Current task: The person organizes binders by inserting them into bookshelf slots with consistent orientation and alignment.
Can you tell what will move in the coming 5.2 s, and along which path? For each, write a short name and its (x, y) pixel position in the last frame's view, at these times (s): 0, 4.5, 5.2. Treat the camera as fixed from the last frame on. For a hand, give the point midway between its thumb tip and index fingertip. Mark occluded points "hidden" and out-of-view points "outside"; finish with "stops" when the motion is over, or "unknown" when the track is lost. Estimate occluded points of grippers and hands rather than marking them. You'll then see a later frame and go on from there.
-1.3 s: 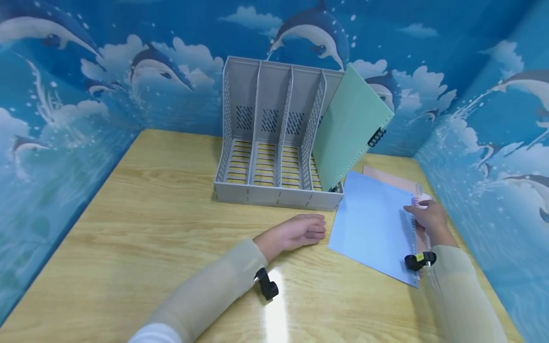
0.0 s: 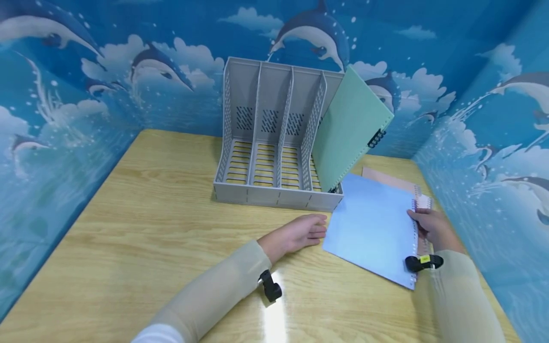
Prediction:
blue ring-bound notebook: (373, 228) (373, 183) (344, 176)
left hand: (325, 221) (311, 207) (285, 202)

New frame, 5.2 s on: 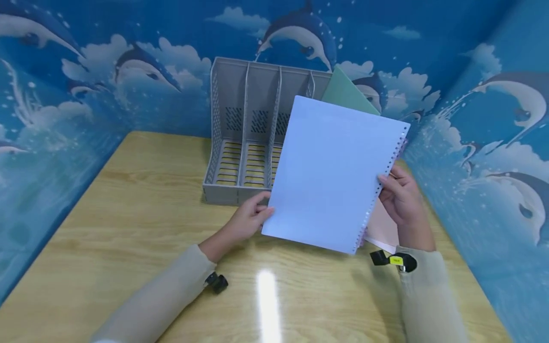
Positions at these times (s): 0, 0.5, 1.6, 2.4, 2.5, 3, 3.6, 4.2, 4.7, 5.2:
blue ring-bound notebook: (333, 175) (310, 165) (280, 155) (276, 160) (276, 160) (283, 157) (288, 149) (298, 145) (304, 139) (327, 122)
left hand: (275, 203) (253, 201) (222, 199) (218, 203) (218, 203) (224, 198) (206, 167) (215, 168) stops
right hand: (379, 169) (353, 165) (321, 156) (317, 168) (316, 169) (323, 165) (326, 162) (335, 160) (342, 157) (358, 151)

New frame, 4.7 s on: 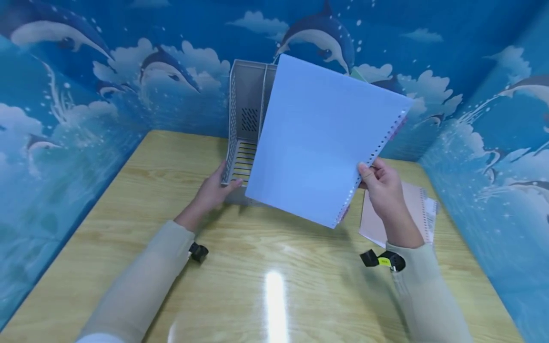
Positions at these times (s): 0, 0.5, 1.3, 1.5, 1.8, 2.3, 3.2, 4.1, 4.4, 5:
blue ring-bound notebook: (320, 141) (344, 125) (379, 116) (387, 114) (397, 111) (402, 112) (391, 106) (381, 102) (373, 104) (361, 110)
right hand: (358, 160) (374, 155) (405, 146) (412, 146) (417, 149) (426, 160) (409, 153) (390, 141) (380, 141) (370, 137)

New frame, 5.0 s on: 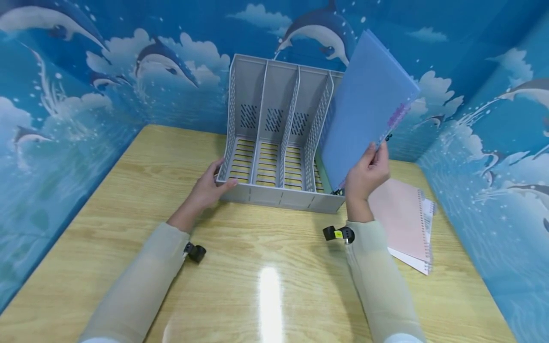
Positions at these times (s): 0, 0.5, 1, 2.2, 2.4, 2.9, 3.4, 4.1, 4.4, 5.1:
blue ring-bound notebook: (364, 110) (353, 120) (348, 128) (350, 127) stops
right hand: (372, 138) (365, 143) (355, 151) (342, 164) (342, 165) (341, 166) (345, 164) (348, 164) (350, 173) (354, 180)

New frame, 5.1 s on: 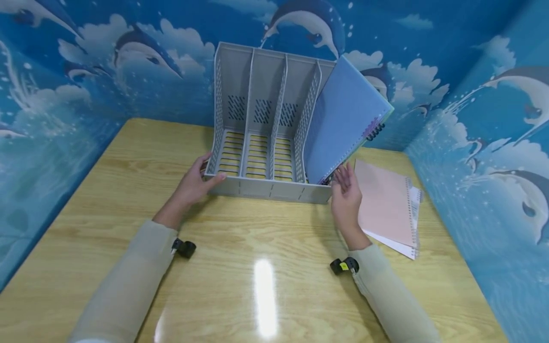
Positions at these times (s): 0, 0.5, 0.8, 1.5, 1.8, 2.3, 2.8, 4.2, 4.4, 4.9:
left hand: (215, 161) (215, 161) (215, 159) (234, 153) (256, 164) (298, 183) (323, 198) (344, 207) stops
right hand: (343, 171) (353, 172) (360, 171) (378, 168) (385, 168) (394, 172) (397, 174) unknown

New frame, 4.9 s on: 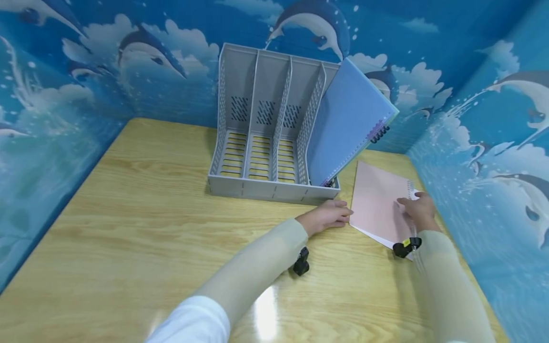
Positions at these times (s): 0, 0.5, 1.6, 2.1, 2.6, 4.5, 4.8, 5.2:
pink spiral notebook: (381, 202) (381, 201) (386, 201) (390, 197) (398, 195) (414, 187) (412, 184) (390, 177)
left hand: (349, 209) (351, 207) (349, 216) (350, 214) (353, 212) (339, 208) (329, 205) (310, 204)

